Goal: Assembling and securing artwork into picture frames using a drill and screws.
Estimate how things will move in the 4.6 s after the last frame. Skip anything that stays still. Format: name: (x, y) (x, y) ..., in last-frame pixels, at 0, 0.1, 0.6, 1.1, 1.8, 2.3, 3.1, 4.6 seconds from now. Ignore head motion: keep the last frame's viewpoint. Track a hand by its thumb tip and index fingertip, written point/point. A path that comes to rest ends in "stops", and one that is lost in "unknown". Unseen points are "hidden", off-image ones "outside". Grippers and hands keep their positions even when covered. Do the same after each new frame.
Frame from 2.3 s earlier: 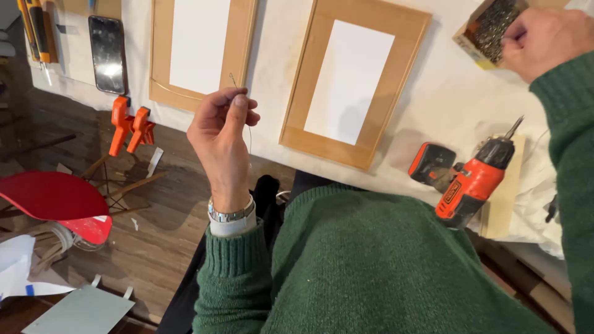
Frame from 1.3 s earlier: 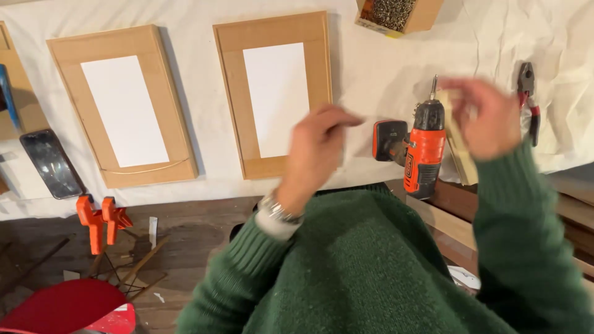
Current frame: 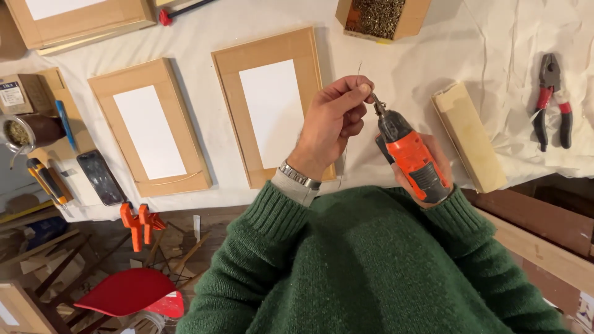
orange and black cordless drill: (410, 156) (411, 156) (413, 154) (408, 155) (417, 150) (410, 177) (303, 211) (290, 190)
thin metal hanging wire: (349, 125) (350, 125) (351, 125) (343, 124) hidden hidden (249, 171) (243, 162)
small metal screw: (370, 93) (372, 92) (375, 90) (366, 94) (376, 88) (358, 110) (251, 165) (236, 159)
left hand: (364, 86)/(368, 89) (365, 86)/(369, 88) (367, 86)/(370, 89) (364, 89)/(368, 96) (299, 107)/(301, 98) (208, 174)/(209, 168) (236, 168)/(239, 161) (234, 164)/(234, 156)
right hand: (396, 161)/(403, 138) (397, 160)/(403, 137) (406, 155)/(405, 135) (393, 164)/(401, 137) (398, 167)/(406, 141) (389, 197)/(383, 177) (289, 220)/(293, 196) (281, 205)/(280, 180)

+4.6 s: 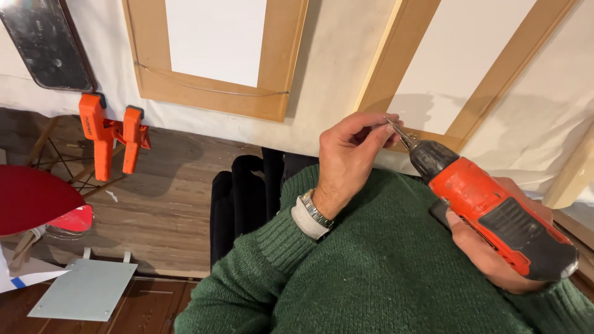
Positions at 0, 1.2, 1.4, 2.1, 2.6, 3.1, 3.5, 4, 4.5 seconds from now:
orange and black cordless drill: (483, 206) (445, 178) (450, 182) (439, 184) (449, 177) (455, 179) (449, 191) (516, 212) (514, 243)
thin metal hanging wire: (408, 134) (391, 122) (392, 123) (389, 129) (411, 129) (438, 130) (419, 132) (407, 139) (420, 117)
small metal screw: (390, 122) (375, 117) (374, 118) (373, 122) hidden hidden hidden hidden hidden
left hand: (387, 128)/(392, 117) (378, 130)/(380, 124) (378, 130)/(379, 124) (370, 124)/(380, 131) (344, 113)/(340, 96) (381, 119)/(378, 105) (385, 120)/(382, 120) (370, 110)/(368, 105) (354, 102)/(356, 107)
right hand: (452, 218)/(468, 185) (427, 197)/(437, 160) (430, 199)/(442, 162) (425, 197)/(432, 160) (435, 200)/(443, 162) (438, 205)/(445, 170) (433, 216)/(449, 172) (480, 229)/(502, 210) (512, 254)/(514, 262)

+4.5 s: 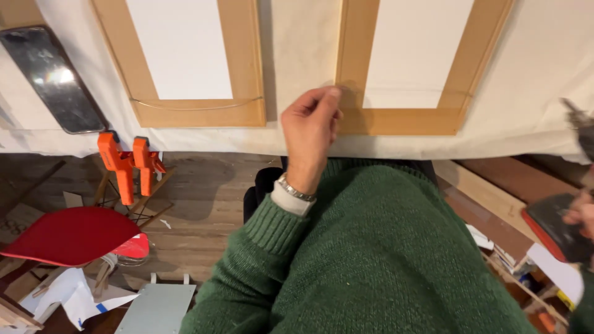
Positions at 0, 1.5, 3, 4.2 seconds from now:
orange and black cordless drill: (571, 199) (453, 191) (435, 162) (406, 155)
thin metal hanging wire: (404, 90) (400, 79) (420, 86) (411, 89)
small metal screw: hidden (359, 134) (358, 105) (349, 98)
left hand: (334, 92)/(338, 96) (351, 135)/(355, 127) (354, 99)/(354, 89) (347, 109)/(348, 88)
right hand: (570, 212)/(575, 221) (436, 209)/(437, 175) (422, 194)/(426, 154) (400, 185)/(409, 138)

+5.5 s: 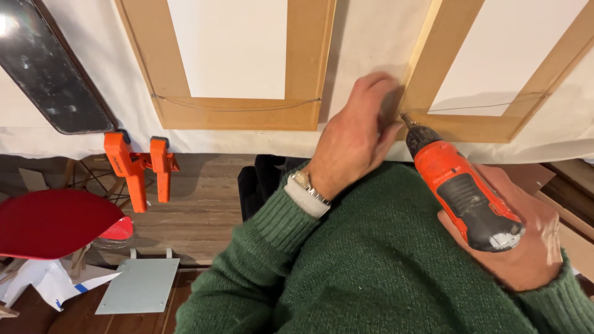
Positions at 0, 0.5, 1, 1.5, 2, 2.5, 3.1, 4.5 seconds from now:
orange and black cordless drill: (455, 186) (448, 193) (448, 191) (445, 191) (440, 195) stops
thin metal hanging wire: (478, 106) (478, 108) (478, 111) (477, 114) (485, 117) (486, 117) (483, 116) (478, 108)
left hand: (397, 127)/(396, 85) (405, 128)/(411, 107) (404, 128)/(411, 111) (405, 127)/(410, 114) (406, 125)/(413, 112) (407, 125)/(416, 110) (406, 125)/(411, 113) (400, 125)/(408, 91)
right hand: (444, 215)/(464, 163) (448, 214)/(462, 170) (458, 214)/(465, 170) (456, 215)/(462, 169) (450, 213)/(462, 173) (452, 211)/(462, 175) (452, 209)/(463, 180) (448, 207)/(459, 174)

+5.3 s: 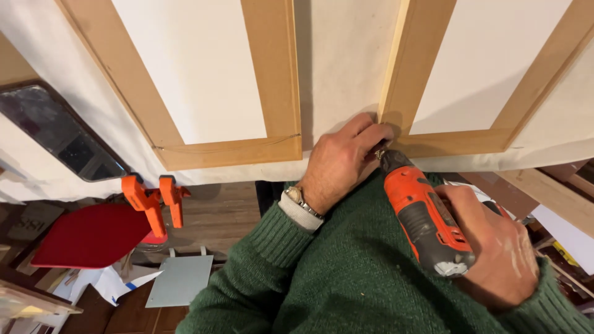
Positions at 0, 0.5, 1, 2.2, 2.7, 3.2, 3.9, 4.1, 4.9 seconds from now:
orange and black cordless drill: (420, 210) (556, 178) hidden outside outside outside outside outside outside
left hand: (384, 151)/(391, 133) (385, 144)/(378, 95) (387, 139)/(363, 113) outside outside outside outside outside outside
right hand: (434, 227)/(444, 189) (536, 227)/(544, 218) unknown

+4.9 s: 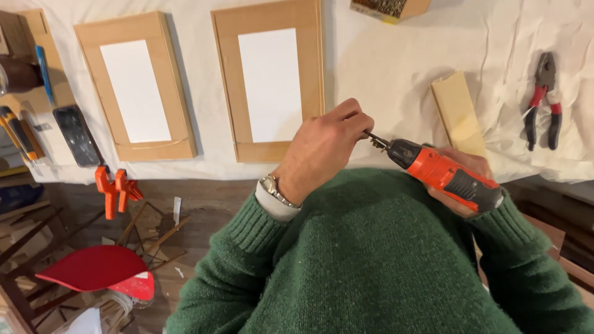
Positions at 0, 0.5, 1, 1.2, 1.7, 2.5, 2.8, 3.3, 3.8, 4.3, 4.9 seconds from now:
orange and black cordless drill: (438, 171) (412, 174) (344, 179) (338, 176) (330, 175) (322, 172) (324, 177) (323, 176) (327, 173) (330, 181) (329, 179)
thin metal hanging wire: (274, 143) (252, 135) (251, 128) stops
small metal screw: (366, 132) (353, 129) (313, 128) (310, 131) (305, 121) stops
left hand: (364, 132)/(366, 129) (295, 141)/(291, 134) (299, 123)/(296, 120) (299, 121)/(295, 118) (299, 121)/(297, 117) (298, 123)/(299, 118) stops
right hand: (430, 185)/(424, 160) (395, 186)/(398, 169) (338, 192)/(348, 164) (332, 191)/(341, 162) (333, 185)/(337, 160) (325, 187)/(332, 159) (329, 191)/(335, 162) (327, 187)/(333, 161) (331, 184)/(337, 159) stops

